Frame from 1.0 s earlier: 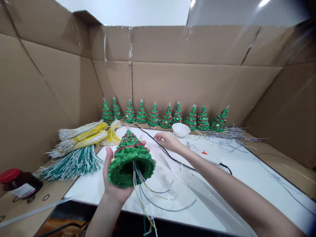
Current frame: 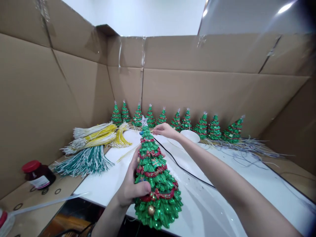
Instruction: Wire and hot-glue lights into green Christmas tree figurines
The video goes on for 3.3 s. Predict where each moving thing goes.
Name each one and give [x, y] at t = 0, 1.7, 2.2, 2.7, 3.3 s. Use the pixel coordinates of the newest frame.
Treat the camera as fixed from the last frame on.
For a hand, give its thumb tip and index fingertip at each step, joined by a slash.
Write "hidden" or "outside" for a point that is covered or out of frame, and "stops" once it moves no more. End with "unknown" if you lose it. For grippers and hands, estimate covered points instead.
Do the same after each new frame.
green Christmas tree figurine: [154, 178] [156, 172] [158, 174] [165, 183] [182, 211]
left hand: [149, 183]/[148, 144] [165, 178]/[146, 142] [166, 182]/[148, 143] [171, 193]/[160, 152] [189, 219]/[187, 177]

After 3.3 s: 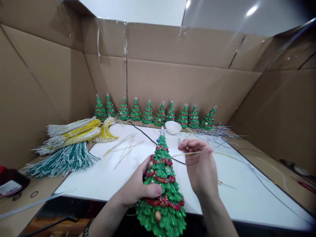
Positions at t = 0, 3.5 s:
green Christmas tree figurine: [161, 188] [154, 171]
yellow and white light wire: [207, 153] [207, 201]
left hand: [165, 192]/[167, 161] [166, 180]/[150, 146]
right hand: [204, 146]/[189, 150] [190, 189]/[187, 187]

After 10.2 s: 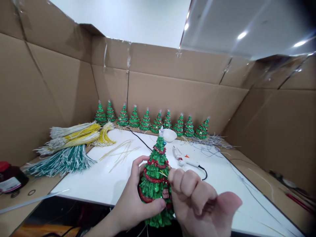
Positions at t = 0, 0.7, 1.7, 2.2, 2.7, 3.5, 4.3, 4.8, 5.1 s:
green Christmas tree figurine: [157, 181] [159, 189] [157, 189] [159, 188] [159, 188] [157, 184] [145, 166] [137, 167] [144, 175]
yellow and white light wire: [170, 179] outside outside hidden outside [158, 168] hidden hidden [124, 160]
left hand: [163, 200]/[149, 159] [168, 215]/[151, 165] [168, 222]/[152, 165] [168, 219]/[154, 166] [169, 219]/[156, 166] [167, 207]/[154, 164] [144, 170]/[135, 150] [134, 171]/[124, 149] [143, 185]/[130, 153]
right hand: [246, 196]/[198, 213] outside unknown

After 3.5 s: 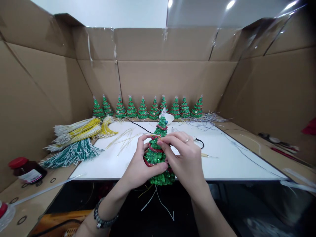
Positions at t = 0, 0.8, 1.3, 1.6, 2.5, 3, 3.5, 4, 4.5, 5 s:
green Christmas tree figurine: [159, 151] [146, 140] [140, 141] [146, 145] [150, 144] [145, 144] [150, 147] [147, 149] [149, 148] [153, 147]
yellow and white light wire: [157, 136] hidden hidden [127, 135] [143, 124] [136, 121] [145, 124] hidden hidden hidden
left hand: [169, 164]/[154, 138] [146, 140]/[136, 130] [137, 141]/[126, 130] [146, 148]/[132, 132] [152, 151]/[134, 131] [148, 153]/[130, 130] [154, 153]/[138, 132] [142, 151]/[137, 131] [150, 157]/[139, 132] [157, 154]/[143, 133]
right hand: [162, 142]/[161, 144] [165, 173]/[156, 168] [147, 166]/[131, 150] [146, 167]/[139, 148] [149, 170]/[140, 150] [151, 175]/[143, 175] [158, 172]/[155, 169] [162, 177]/[160, 179] [185, 144]/[183, 145] [187, 131]/[181, 128]

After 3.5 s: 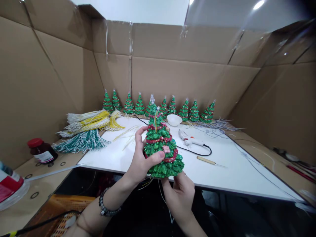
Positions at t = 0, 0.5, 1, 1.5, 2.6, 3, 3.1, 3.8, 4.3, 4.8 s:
green Christmas tree figurine: [160, 145] [158, 146] [160, 146] [163, 146] [157, 141] [157, 139] stops
white hot glue gun: [188, 140] [188, 140] [188, 140] [188, 140] [203, 153] [193, 151] [193, 151] [192, 149] stops
left hand: [165, 152]/[148, 129] [154, 148]/[148, 127] [162, 155]/[149, 129] [168, 153]/[154, 130] [161, 143]/[148, 127] [163, 143]/[148, 127] stops
right hand: [164, 171]/[162, 167] [167, 176]/[165, 178] [194, 147]/[191, 148] [197, 134]/[192, 130] [192, 150]/[190, 154] [188, 151]/[188, 155] [188, 151]/[188, 155] [188, 152]/[196, 156] stops

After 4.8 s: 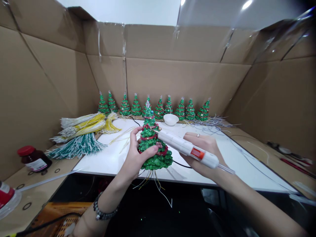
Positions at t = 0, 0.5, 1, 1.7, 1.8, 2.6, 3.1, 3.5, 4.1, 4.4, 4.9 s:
green Christmas tree figurine: [152, 140] [152, 140] [160, 123] [157, 122] [157, 124] [157, 125] [159, 126] [161, 130] [165, 133] [165, 133] [163, 133]
white hot glue gun: [187, 147] [187, 148] [202, 120] [188, 140] stops
left hand: [159, 145]/[143, 129] [159, 145]/[143, 129] [163, 126]/[151, 115] [155, 121]/[151, 117] [155, 121]/[149, 118] [158, 126]/[148, 120] [158, 129]/[150, 119] [159, 130]/[155, 124] [162, 131]/[159, 127] [162, 132]/[159, 127] [158, 130]/[158, 128]
right hand: [184, 152]/[192, 155] [185, 151]/[193, 154] [195, 127]/[194, 123] [169, 144]/[162, 140] [161, 142]/[154, 134] [156, 138]/[150, 128] [166, 144]/[166, 144] [160, 142]/[156, 145] [163, 143]/[170, 156] [163, 142]/[166, 156] [162, 140]/[165, 155]

